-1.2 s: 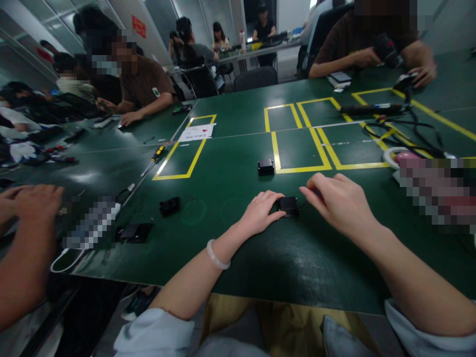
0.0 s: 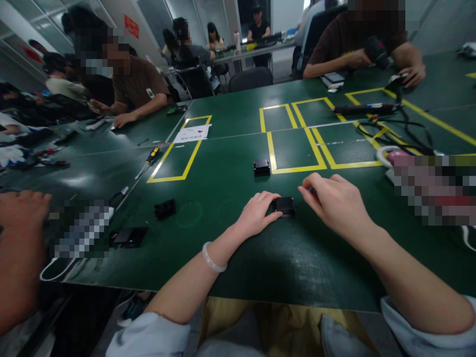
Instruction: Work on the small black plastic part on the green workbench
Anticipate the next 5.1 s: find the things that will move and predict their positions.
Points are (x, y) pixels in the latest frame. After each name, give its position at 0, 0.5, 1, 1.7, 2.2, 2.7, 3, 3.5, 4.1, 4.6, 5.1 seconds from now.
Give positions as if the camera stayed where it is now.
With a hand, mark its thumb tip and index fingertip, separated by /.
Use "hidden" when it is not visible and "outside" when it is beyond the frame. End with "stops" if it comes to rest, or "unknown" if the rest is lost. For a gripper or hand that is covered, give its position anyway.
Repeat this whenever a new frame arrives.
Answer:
right hand: (303, 190)/(306, 191) (302, 192)/(303, 192) (299, 194)/(304, 195) (301, 193)/(307, 198) (296, 198)/(301, 200) (302, 194)/(309, 198) (302, 192)/(307, 193) (305, 194)/(308, 195) (307, 193)/(303, 190) stops

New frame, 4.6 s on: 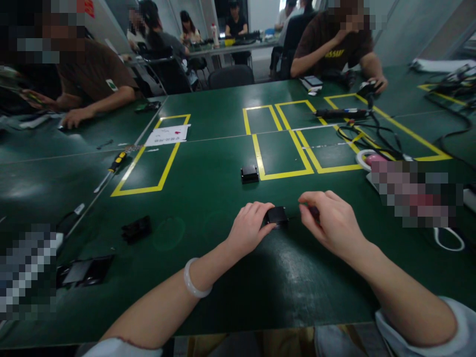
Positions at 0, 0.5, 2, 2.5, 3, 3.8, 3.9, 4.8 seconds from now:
small black plastic housing: (276, 215) (276, 216) (275, 215) (270, 207) stops
small thin screwdriver: (305, 211) (306, 211) (306, 207) (295, 198) stops
left hand: (277, 225)/(275, 210) (277, 225)/(275, 210) (276, 223)/(275, 209) (271, 214)/(270, 202) stops
right hand: (301, 209)/(299, 206) (302, 209)/(300, 205) (298, 205)/(299, 202) (289, 196)/(289, 195) (294, 195)/(289, 191) (290, 199)/(290, 196) (293, 197)/(289, 195) (293, 195)/(291, 194)

